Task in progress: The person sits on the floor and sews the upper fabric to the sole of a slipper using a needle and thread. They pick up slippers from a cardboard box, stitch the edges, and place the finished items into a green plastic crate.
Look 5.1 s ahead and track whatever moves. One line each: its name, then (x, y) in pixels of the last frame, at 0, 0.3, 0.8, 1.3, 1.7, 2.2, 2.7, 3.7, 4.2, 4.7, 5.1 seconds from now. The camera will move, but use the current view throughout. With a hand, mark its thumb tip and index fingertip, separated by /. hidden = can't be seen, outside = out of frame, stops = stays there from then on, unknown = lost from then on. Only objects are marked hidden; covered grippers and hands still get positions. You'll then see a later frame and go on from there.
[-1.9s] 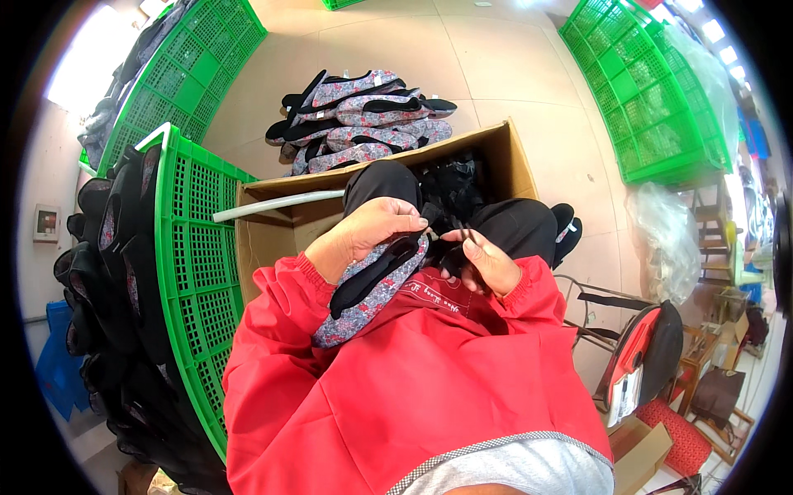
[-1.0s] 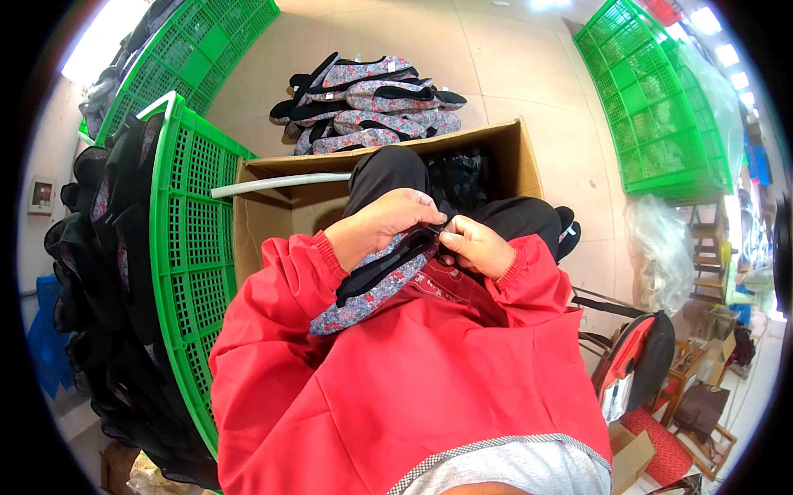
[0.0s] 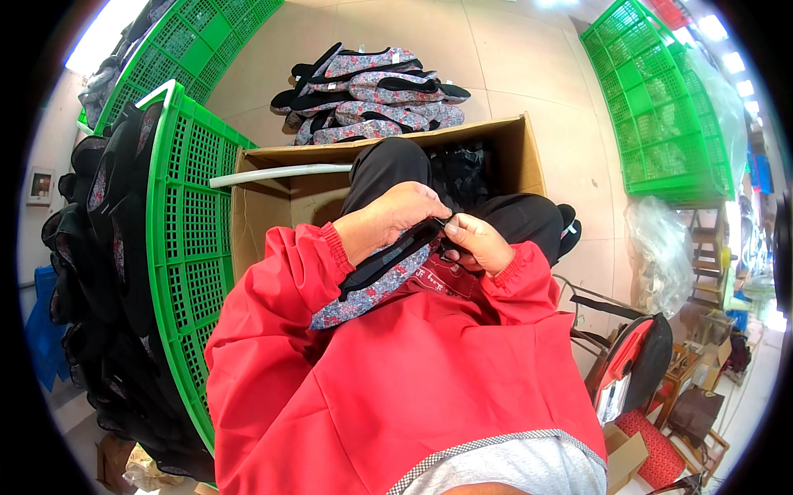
black slipper with floral lining: (378, 270) (380, 269) (381, 269) (384, 267) (389, 264) (389, 264) (390, 263) (392, 267) (398, 262) (402, 257) (408, 235)
small black scissors: (446, 238) (446, 238) (446, 236) (449, 238) (449, 238) (438, 229) (434, 227) (432, 249) (426, 247) stops
left hand: (447, 211)/(442, 217) (447, 211)/(441, 217) (441, 199)/(442, 205) (423, 236)/(438, 222) (424, 215)/(424, 211) (426, 202)/(422, 198) (431, 199)/(428, 195) (404, 232)/(410, 226) (396, 239)/(398, 236) (396, 241)/(400, 240) (400, 246)/(404, 245)
right hand: (449, 224)/(445, 236) (448, 223)/(444, 234) (453, 223)/(445, 234) (462, 232)/(451, 241) (461, 234)/(451, 238) (438, 236)/(444, 232) (433, 233)/(439, 230) (446, 241)/(434, 239) (437, 243)/(422, 251) (434, 245)/(423, 256) (429, 247)/(424, 255)

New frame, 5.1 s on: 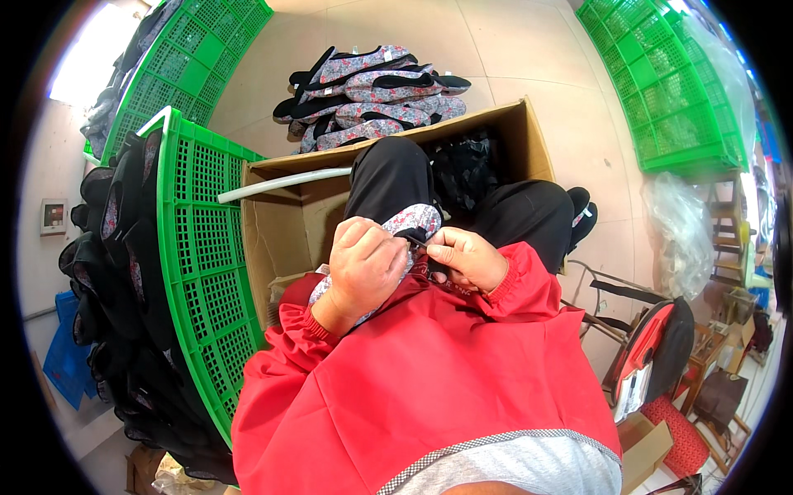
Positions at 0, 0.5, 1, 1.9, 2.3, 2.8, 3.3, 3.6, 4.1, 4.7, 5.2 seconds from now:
black slipper with floral lining: (406, 235) (408, 232) (381, 262) (406, 251) (406, 249) (407, 249) (407, 256) (404, 254) (399, 260) (429, 242) (420, 282)
small black scissors: (425, 249) (425, 250) (447, 242) (430, 241) (429, 239) (429, 239) (443, 223) (452, 224) (443, 176) (474, 166) (460, 212)
left hand: (400, 247)/(402, 245) (401, 249)/(403, 246) (335, 202)/(336, 193) (405, 228)/(409, 217) (404, 226)/(409, 216) (407, 225)/(410, 215) (409, 227)/(410, 214) (399, 230)/(397, 215) (420, 203)/(412, 187) (421, 184)/(427, 143) (411, 230)/(413, 205)
right hand: (431, 245)/(428, 253) (431, 248)/(427, 253) (455, 244)/(443, 234) (426, 251)/(432, 232) (426, 248)/(430, 234) (429, 246)/(429, 234) (448, 229)/(444, 221) (438, 234)/(452, 214) (424, 193)/(445, 164) (459, 177)/(459, 149) (458, 228)/(437, 200)

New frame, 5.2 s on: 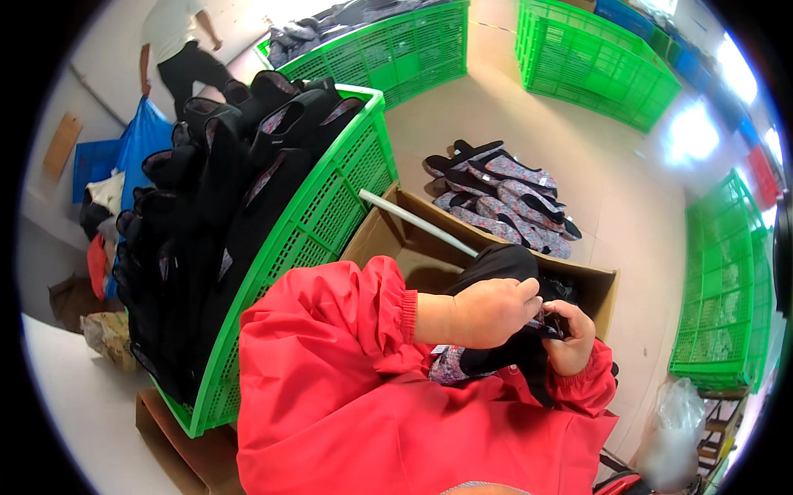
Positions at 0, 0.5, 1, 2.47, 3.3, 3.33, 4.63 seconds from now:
black slipper with floral lining: (502, 355) (501, 361) (497, 362) (520, 362) (520, 367) (520, 367) (509, 337)
small black scissors: (554, 324) (556, 321) (556, 304) (566, 308) (570, 309) (570, 308) hidden
left hand: (523, 317)/(533, 302) (515, 339)/(512, 330) (527, 337)/(537, 351) (542, 327)/(551, 344) (539, 372)/(553, 365) (539, 374)/(554, 367) (532, 314)/(548, 315)
right hand: (545, 334)/(547, 308) (539, 344)/(537, 311) (537, 320)/(539, 295) (559, 322)/(549, 302) (547, 321)/(552, 305) (546, 321)/(551, 305) (539, 321)/(531, 305)

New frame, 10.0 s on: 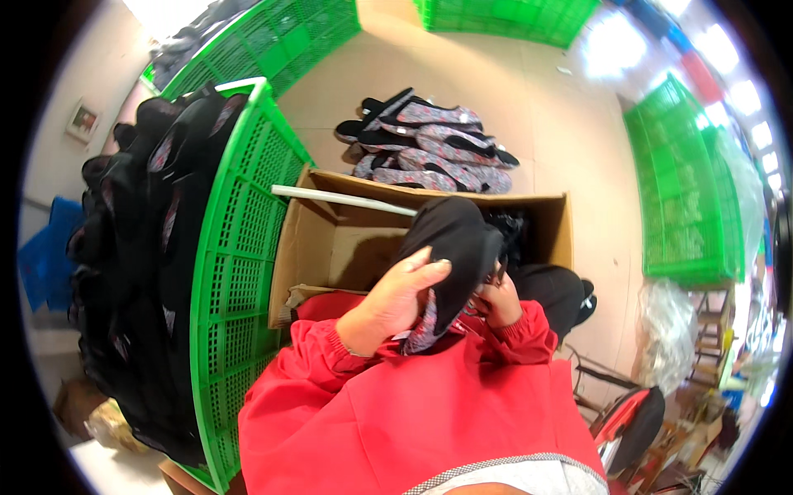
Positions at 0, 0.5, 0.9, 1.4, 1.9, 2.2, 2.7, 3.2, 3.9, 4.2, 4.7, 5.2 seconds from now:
black slipper with floral lining: (449, 282) (440, 277) (425, 271) (394, 246) (402, 249) (429, 242) (436, 234) (436, 230) (444, 227) (446, 231) stops
small black scissors: (498, 272) (484, 272) (481, 273) (481, 279) (466, 297) (494, 286) (495, 282) (498, 280) (502, 277) (508, 276) (501, 284) (467, 295)
left hand: (448, 265)/(459, 246) (435, 287)/(436, 268) (403, 262)/(417, 250) (366, 228)/(384, 221) (383, 238)/(397, 231) (397, 244)/(398, 230) (410, 251)/(407, 233) (409, 251)/(404, 236) (460, 273)/(459, 270) (460, 268)/(456, 269) stops
right hand: (474, 286)/(472, 264) (465, 285)/(468, 255) (463, 281)/(467, 260) (464, 280)/(458, 268) (441, 304)/(447, 270) (476, 274)/(473, 271) (484, 267)/(479, 269) (488, 265)/(479, 269) (492, 265)/(480, 273) (499, 263)/(489, 270) (507, 278)/(488, 283) (480, 294)/(460, 300)

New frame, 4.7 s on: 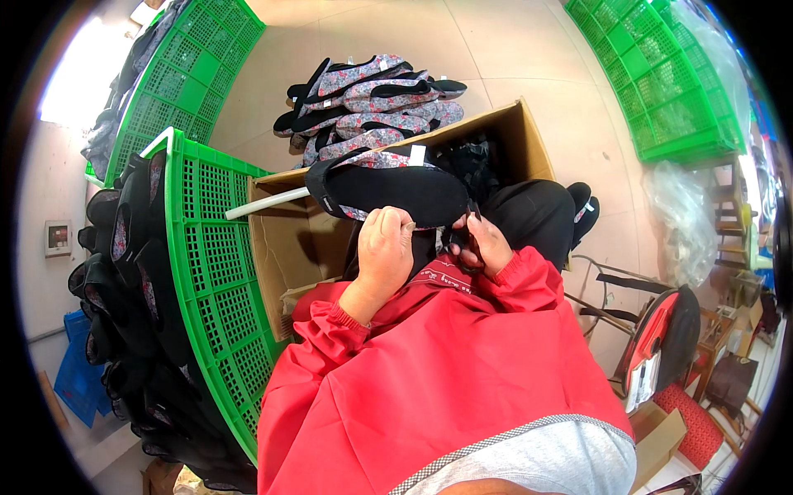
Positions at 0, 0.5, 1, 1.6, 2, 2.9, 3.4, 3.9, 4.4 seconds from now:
black slipper with floral lining: (388, 189) (389, 190) (389, 191) (388, 190) (388, 190) (466, 136) (449, 144) (428, 153) (501, 189)
small black scissors: (470, 223) (435, 247) (427, 245) (426, 242) (434, 246) (498, 225) (478, 236) (469, 245) hidden
left hand: (410, 222)/(405, 225) (409, 223)/(406, 225) (411, 224)/(407, 225) (411, 224)/(407, 225) (412, 224)/(407, 226) (444, 201)/(452, 187) (471, 190)/(458, 174) (457, 185)/(443, 187) (474, 168)/(484, 169)
right hand: (472, 215)/(457, 226) (447, 242)/(432, 255) (439, 233)/(426, 246) (437, 233)/(425, 244) (443, 241)/(435, 246) (513, 184)/(501, 172) (493, 192)/(477, 192) (489, 199)/(471, 194) (519, 210)/(533, 193)

